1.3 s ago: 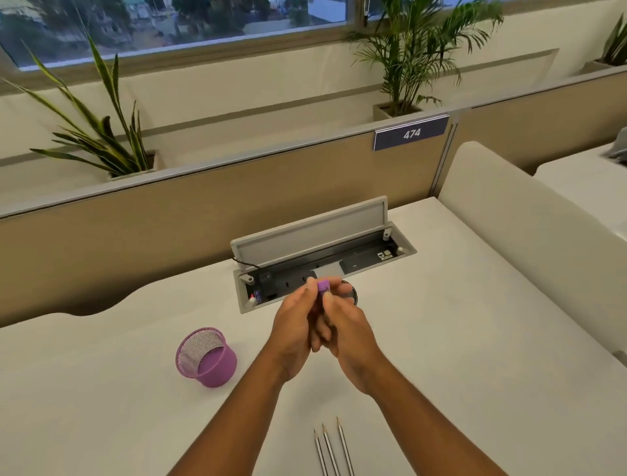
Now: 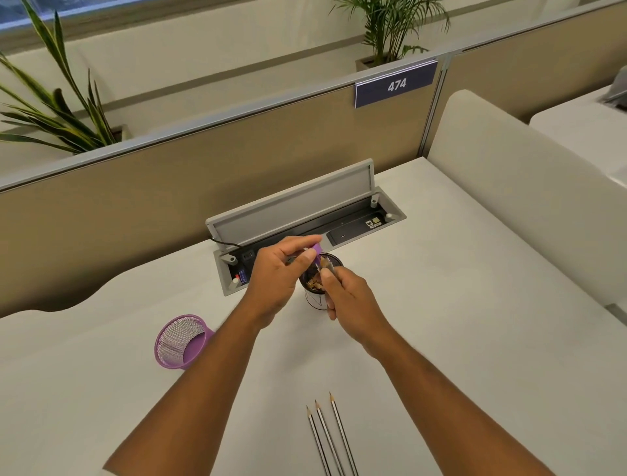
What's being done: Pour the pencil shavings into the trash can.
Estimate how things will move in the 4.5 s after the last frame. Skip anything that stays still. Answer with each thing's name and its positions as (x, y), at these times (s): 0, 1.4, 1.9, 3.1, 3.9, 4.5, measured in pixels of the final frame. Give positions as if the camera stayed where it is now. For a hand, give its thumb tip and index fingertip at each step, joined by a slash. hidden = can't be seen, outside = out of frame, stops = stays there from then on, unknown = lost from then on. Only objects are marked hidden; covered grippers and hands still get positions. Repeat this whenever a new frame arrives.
clear plastic tube: (324, 265) (345, 277) (335, 269) (327, 262) stops
purple tube cap: (316, 249) (285, 322) hidden hidden (286, 325) (282, 320)
left hand: (311, 247)/(319, 234) (289, 329)/(285, 323) (307, 295)/(292, 275) (324, 269)/(322, 257) (277, 330)/(270, 310) (288, 325)/(281, 310)
right hand: (324, 268)/(316, 278) (340, 282)/(348, 267) (332, 278)/(335, 251) (322, 268)/(337, 239) (327, 266)/(334, 251) (326, 260)/(334, 251)

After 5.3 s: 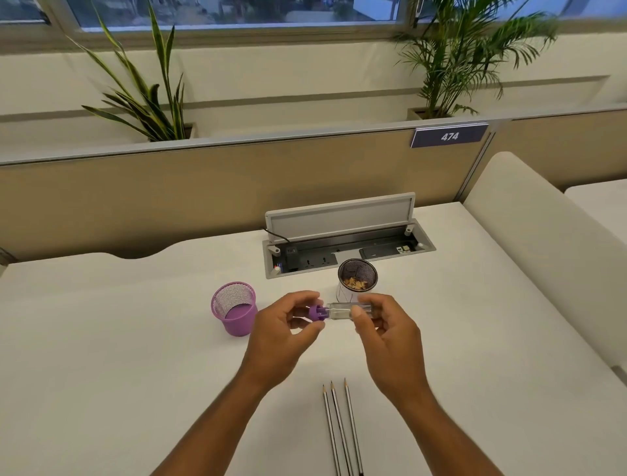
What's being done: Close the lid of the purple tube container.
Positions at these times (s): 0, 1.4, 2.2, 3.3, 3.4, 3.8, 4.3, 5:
clear plastic tube: (347, 311) (320, 333) (319, 335) (321, 342) (318, 340) (315, 349) stops
purple tube cap: (316, 312) (312, 314) (311, 316) (316, 323) (313, 324) stops
left hand: (321, 321)/(319, 296) (342, 357)/(316, 301) (338, 364)/(315, 305) (344, 376)/(323, 315) (340, 372)/(321, 316) (294, 325)/(309, 315) (298, 329)/(312, 318) (297, 325)/(309, 310)
right hand: (358, 308)/(357, 298) (319, 343)/(329, 343) (313, 343)/(317, 340) (316, 344)/(308, 348) (320, 340)/(308, 352) (320, 347)/(304, 353) (307, 348)/(310, 351) (325, 335)/(304, 344)

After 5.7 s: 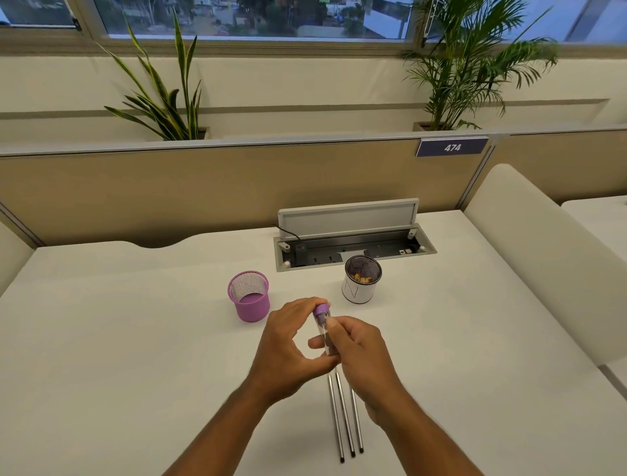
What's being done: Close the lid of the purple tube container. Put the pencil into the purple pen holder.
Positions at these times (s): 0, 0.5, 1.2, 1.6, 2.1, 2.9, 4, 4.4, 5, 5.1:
clear plastic tube: (326, 332) (290, 380) (275, 403) stops
purple tube cap: (321, 309) (290, 364) (271, 381) stops
striped silver pencil: (335, 416) (335, 416) (335, 416) (335, 416) (333, 420) (315, 340) (233, 283) (248, 283) stops
striped silver pencil: (345, 412) (345, 412) (345, 412) (345, 412) (345, 412) (345, 412) (345, 412) (345, 412) (345, 412) (333, 422)
striped silver pencil: (356, 410) (356, 410) (356, 410) (356, 410) (358, 416) (337, 334) (252, 281) stops
left hand: (342, 352)/(329, 303) (304, 407)/(292, 356) (299, 415)/(278, 360) (333, 372)/(327, 368) (333, 400)/(324, 407) (308, 325)/(315, 324) (234, 279)/(231, 275) (219, 285)/(217, 274) (227, 361)/(218, 339) (228, 367)/(220, 345)
right hand: (333, 316)/(318, 325) (283, 383)/(293, 384) (316, 390)/(325, 391) (353, 384)/(361, 390) (356, 396)/(362, 401) (336, 319)/(335, 314) (251, 276)/(257, 274) (271, 269)/(275, 268) (336, 367)/(347, 372) (336, 384)/(348, 390)

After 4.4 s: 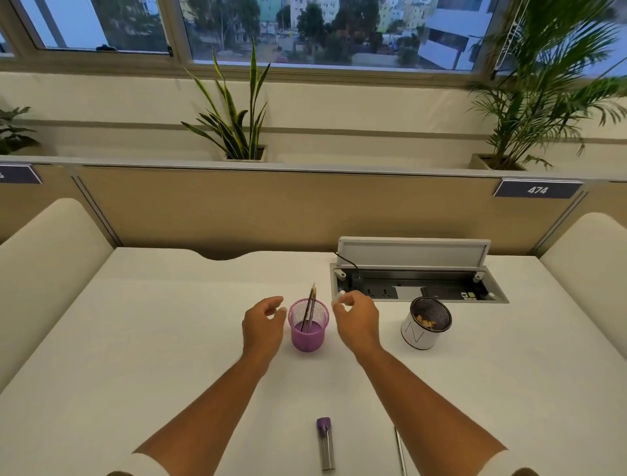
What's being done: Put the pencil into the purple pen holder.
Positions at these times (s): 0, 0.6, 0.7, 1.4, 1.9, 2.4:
striped silver pencil: (401, 454) (401, 454) outside (383, 398) (311, 296) (300, 309)
left hand: (281, 310)/(279, 298) (281, 391)/(272, 365) (281, 398)/(273, 371) (279, 395)/(273, 386) (279, 404)/(276, 380) (279, 405)/(276, 378)
right hand: (336, 301)/(339, 301) (399, 422)/(412, 431) (398, 442)/(413, 453) (383, 383)/(382, 376) (313, 282)/(317, 280) (300, 313)/(311, 301)

